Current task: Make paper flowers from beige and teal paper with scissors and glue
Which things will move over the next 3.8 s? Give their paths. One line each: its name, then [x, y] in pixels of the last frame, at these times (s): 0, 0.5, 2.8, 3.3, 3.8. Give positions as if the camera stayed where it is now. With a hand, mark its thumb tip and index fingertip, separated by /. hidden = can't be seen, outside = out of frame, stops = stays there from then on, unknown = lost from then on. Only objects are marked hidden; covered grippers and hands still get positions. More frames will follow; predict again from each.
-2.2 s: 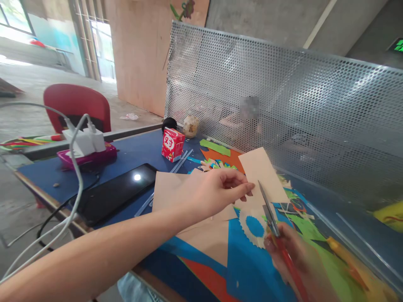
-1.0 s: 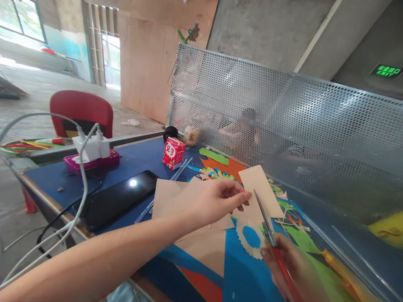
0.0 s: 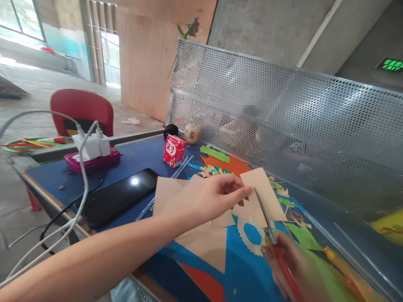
beige paper strip: [262, 195] [265, 201] hidden [256, 214] [250, 211]
left hand: [254, 189]/[247, 200] [254, 193]/[249, 205] [246, 191]/[239, 200] [220, 186]/[215, 186] [242, 224]/[245, 216]
right hand: [254, 244]/[267, 255] [257, 241]/[269, 256] [262, 235]/[275, 254] unknown

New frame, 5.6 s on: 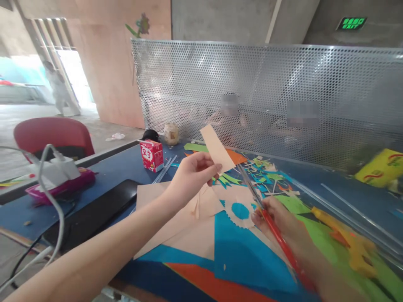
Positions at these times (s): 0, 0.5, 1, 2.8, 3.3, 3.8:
beige paper strip: [217, 149] [220, 169] [222, 169] [217, 167] [219, 168] [220, 171]
left hand: [224, 166]/[219, 168] [230, 182]/[224, 188] [229, 183]/[224, 188] [221, 173]/[216, 184] [223, 175]/[217, 185] [225, 176]/[218, 189]

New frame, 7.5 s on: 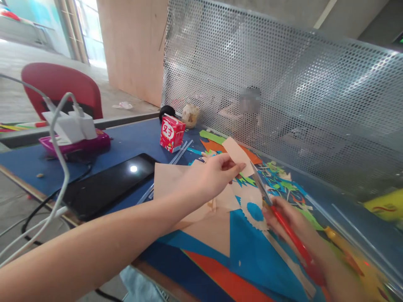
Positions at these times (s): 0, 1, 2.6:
right hand: [258, 205]/[266, 213] [259, 210]/[274, 219] unknown

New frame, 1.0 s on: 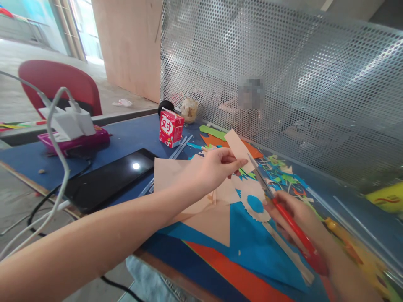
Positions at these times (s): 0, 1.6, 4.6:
beige paper strip: [240, 151] [239, 149] [248, 160]

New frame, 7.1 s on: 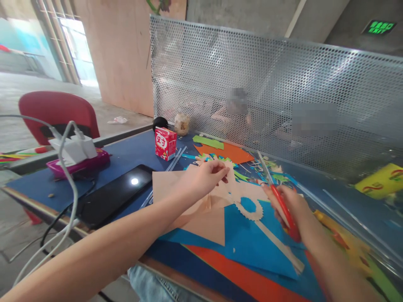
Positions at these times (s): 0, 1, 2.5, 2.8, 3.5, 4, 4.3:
beige paper strip: [229, 176] [208, 174] hidden [211, 182] [230, 185] [237, 188] [237, 189]
left hand: [228, 168]/[228, 176] [205, 164]/[209, 167] unknown

